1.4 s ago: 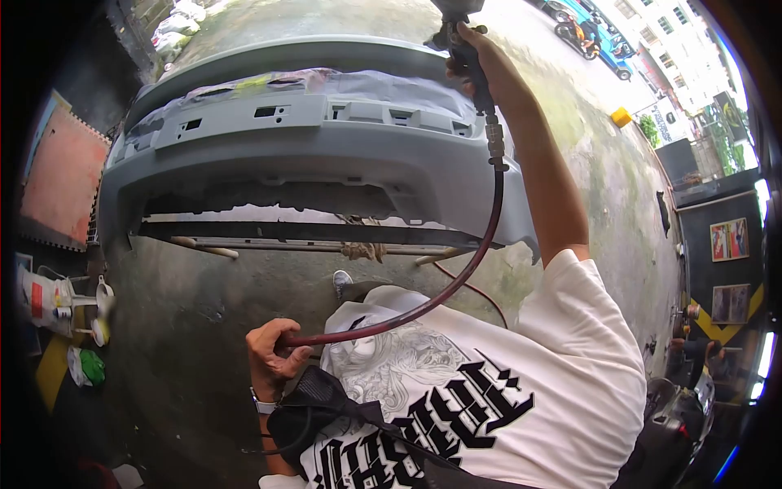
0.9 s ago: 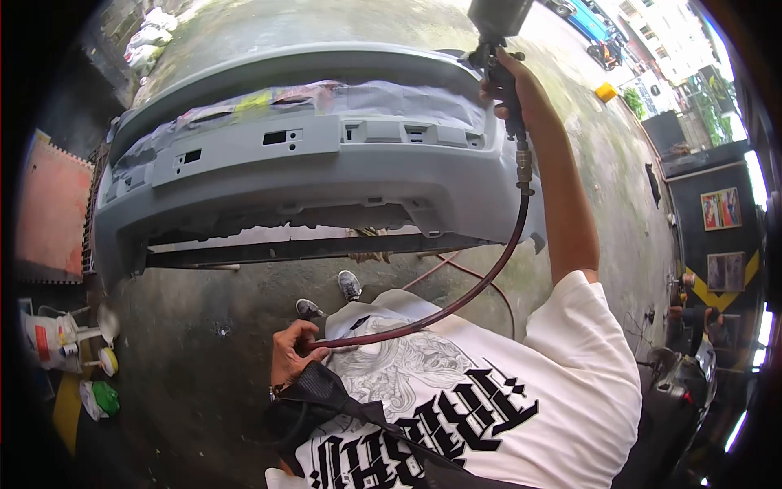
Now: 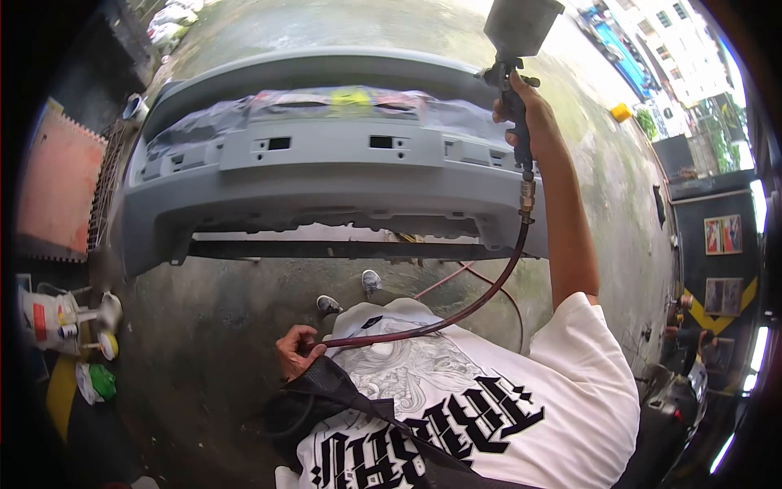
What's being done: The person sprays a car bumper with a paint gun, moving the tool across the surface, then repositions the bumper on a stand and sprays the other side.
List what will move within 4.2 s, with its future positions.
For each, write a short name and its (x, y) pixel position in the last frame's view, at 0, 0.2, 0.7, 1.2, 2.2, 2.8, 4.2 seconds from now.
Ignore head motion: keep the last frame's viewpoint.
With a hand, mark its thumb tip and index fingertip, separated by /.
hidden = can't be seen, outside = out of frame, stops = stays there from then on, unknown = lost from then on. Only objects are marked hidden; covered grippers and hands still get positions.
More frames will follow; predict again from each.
paint spray gun with grey cup: (510, 73) (454, 56) (276, 49) (157, 99) (141, 111) (484, 53) (178, 59)
red air hose: (464, 313) (431, 322) (319, 345) (241, 348) (252, 343) (398, 347) (211, 337)
left hand: (323, 345)/(311, 335) (303, 354)/(292, 344) (255, 379)/(245, 367) (223, 398)/(222, 381) (219, 395)/(218, 380) (275, 357)/(262, 340) (182, 363)/(190, 349)
right hand: (513, 73)/(503, 90) (457, 57)/(451, 77) (269, 53)/(288, 70) (146, 105)/(172, 105) (130, 121)/(157, 119) (479, 41)/(476, 62) (166, 40)/(175, 66)

